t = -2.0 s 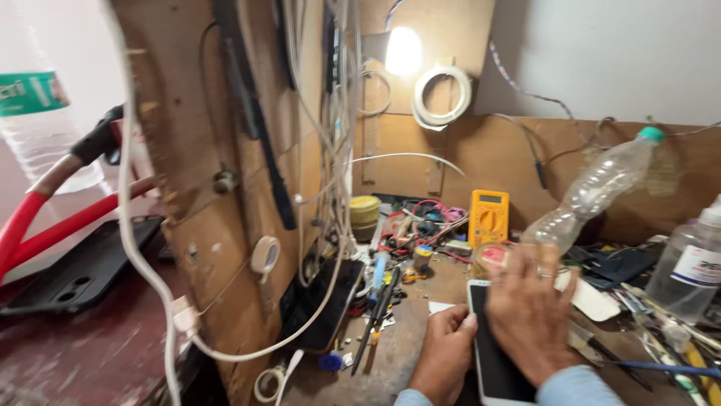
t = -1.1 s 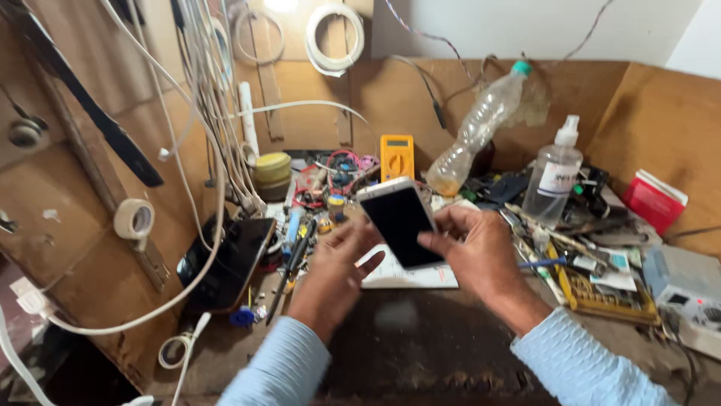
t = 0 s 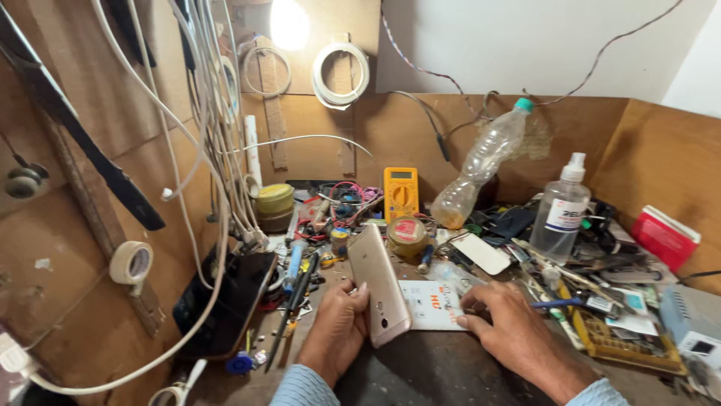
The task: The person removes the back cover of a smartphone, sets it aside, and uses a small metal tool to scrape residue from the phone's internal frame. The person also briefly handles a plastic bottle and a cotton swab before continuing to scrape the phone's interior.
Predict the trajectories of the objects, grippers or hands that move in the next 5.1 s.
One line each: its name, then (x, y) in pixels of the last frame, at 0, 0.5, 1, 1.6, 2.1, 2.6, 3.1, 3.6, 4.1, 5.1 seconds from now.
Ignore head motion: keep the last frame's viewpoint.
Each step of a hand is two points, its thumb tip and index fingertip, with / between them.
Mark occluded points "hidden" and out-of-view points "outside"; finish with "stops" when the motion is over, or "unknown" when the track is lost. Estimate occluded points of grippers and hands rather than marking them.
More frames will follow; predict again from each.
gold and white smartphone: (379, 284) (377, 288) (376, 286) (388, 292) (388, 287) (390, 254) (385, 282) (381, 281) (392, 270) (404, 288)
left hand: (366, 285)/(376, 279) (364, 271)/(378, 275) (363, 268)/(381, 272) (366, 275)/(384, 278) (398, 305)/(394, 263) (363, 238)/(338, 220) (350, 257)/(363, 255) (351, 233)/(362, 261) (375, 231)/(373, 235) (359, 245)/(374, 242)
right hand: (465, 314)/(468, 302) (458, 316)/(470, 314) (454, 314)/(471, 314) (447, 304)/(453, 302) (460, 296)/(462, 293) (467, 294)/(467, 290) (464, 299)/(464, 289) (464, 302)/(464, 297) stops

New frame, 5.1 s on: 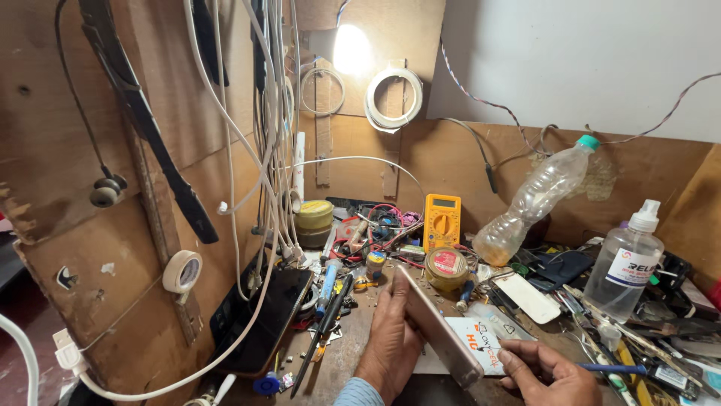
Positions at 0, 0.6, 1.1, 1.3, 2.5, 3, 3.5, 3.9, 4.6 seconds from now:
gold and white smartphone: (438, 327) (447, 332) (451, 333) (451, 334) (451, 334) (452, 334) (452, 337) (454, 340) (456, 341)
thin SIM ejector pin: (496, 347) (455, 276) (436, 265) (436, 265) (433, 265) (432, 269) (432, 270) (433, 276) (434, 278)
left hand: (395, 275)/(410, 272) (403, 281)/(412, 282) (404, 283)/(415, 289) (406, 284)/(415, 290) (406, 283)/(417, 283) (406, 284)/(417, 283) (415, 289)/(421, 281) (418, 289)/(419, 286) (420, 292)/(419, 289)
right hand: (505, 354)/(503, 345) (470, 286)/(470, 281) (451, 272)/(449, 271) (451, 272)/(448, 271) (448, 274)/(444, 270) (442, 276)/(443, 269) (442, 275)/(442, 274) (444, 276)/(442, 273) (447, 282)/(448, 281)

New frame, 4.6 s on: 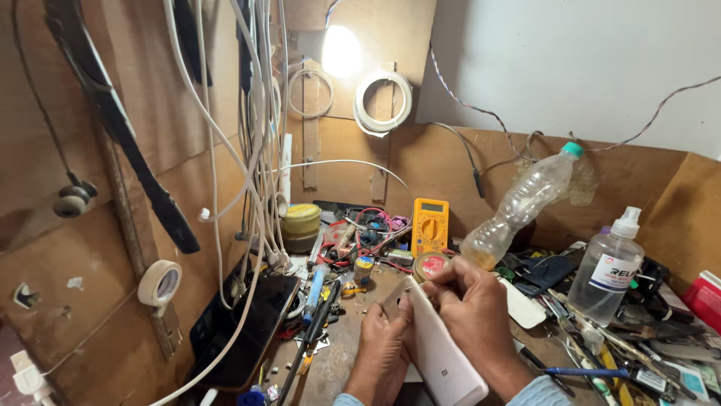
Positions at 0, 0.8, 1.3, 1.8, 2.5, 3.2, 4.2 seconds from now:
gold and white smartphone: (440, 346) (444, 349) (448, 353) (451, 356) (452, 357) (448, 354) (446, 352)
small SIM card tray: hidden hidden hidden hidden (462, 299) (529, 299) (523, 317)
left hand: (405, 298)/(405, 294) (411, 298)/(406, 296) (424, 307)/(413, 300) (431, 309)/(418, 309) (433, 311)/(418, 304) (431, 313)/(422, 308) (422, 309)/(419, 300)
right hand: (432, 288)/(434, 287) (496, 350)/(502, 356) (454, 293)/(456, 295) (454, 303)/(458, 305) (465, 296)/(468, 309) (542, 290)/(544, 301) (497, 352)/(500, 363)

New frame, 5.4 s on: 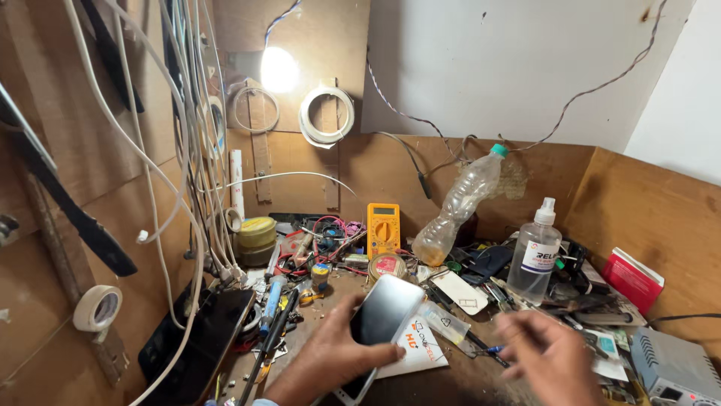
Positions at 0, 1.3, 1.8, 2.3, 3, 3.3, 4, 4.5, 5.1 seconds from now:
gold and white smartphone: (380, 330) (366, 310) (366, 311) (369, 310) stops
small clear plastic bag: (442, 320) (442, 320) (433, 318) (467, 328) (461, 319) (466, 326) (479, 334) (489, 320) (477, 318)
left hand: (397, 349)/(363, 297) (375, 288)/(376, 291) (368, 295)/(376, 309) (371, 295)/(382, 309) (372, 297)/(383, 309) stops
right hand: (498, 313)/(498, 319) (469, 346)/(477, 351) (443, 335)/(450, 310) (480, 334)/(492, 330) (473, 326)/(483, 326) (489, 333)/(497, 336) (496, 330)/(507, 326) (493, 321)/(508, 321) (493, 305)/(504, 303)

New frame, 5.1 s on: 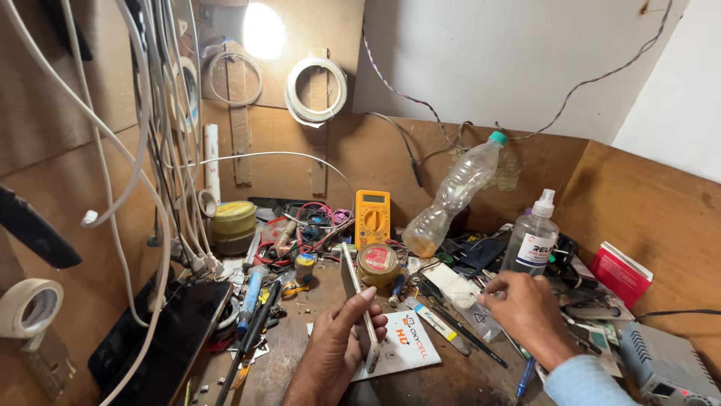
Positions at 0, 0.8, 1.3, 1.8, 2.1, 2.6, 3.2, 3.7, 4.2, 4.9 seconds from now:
gold and white smartphone: (359, 307) (362, 305) (357, 304) (352, 303) (353, 303) (338, 279) (326, 284) stops
small dark metal tool: hidden hidden (437, 324) (422, 341) (421, 341) (427, 301) (394, 312) (394, 314) (393, 319) (396, 329)
left hand: (364, 292)/(372, 305) (371, 294)/(374, 292) (371, 293)/(367, 286) (367, 289)/(362, 290) (368, 290)/(358, 290) (360, 270)/(338, 267) (341, 269)/(329, 267) (344, 270)/(323, 272) (346, 270)/(323, 269) (357, 274)/(323, 275)
right hand: (481, 297)/(491, 295) (435, 316)/(450, 317) (438, 334)/(438, 327) (410, 339)/(410, 332) (408, 338)/(412, 327) (413, 302)/(415, 295) (381, 310)/(382, 299) (383, 314)/(384, 303) (382, 317)/(384, 303) (385, 323)/(389, 312)

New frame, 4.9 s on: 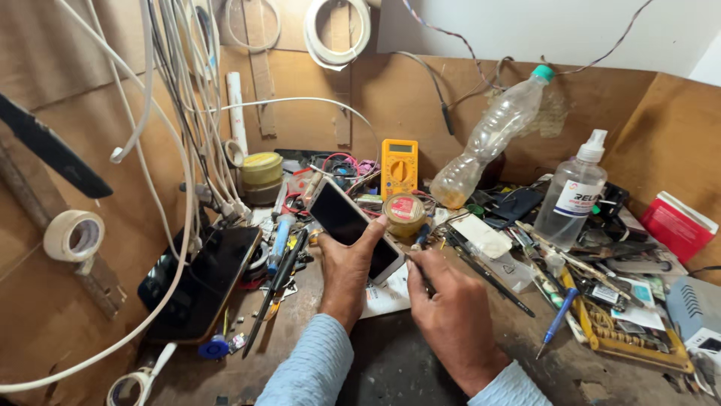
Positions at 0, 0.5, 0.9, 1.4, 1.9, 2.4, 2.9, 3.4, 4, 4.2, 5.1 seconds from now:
small dark metal tool: (421, 274) (423, 271) (425, 267) (425, 266) (425, 258) (424, 264) (411, 249) (424, 258) (416, 257) (428, 257) (416, 249)
right hand: (411, 268)/(415, 258) (413, 266)/(419, 256) (412, 261)/(414, 261) (414, 265)/(419, 261) (414, 256)/(417, 246) (416, 265)/(416, 249) (411, 269)/(411, 248) (412, 255)/(414, 246) (411, 258)/(411, 244) (413, 255)/(418, 248) (411, 244)/(413, 251)

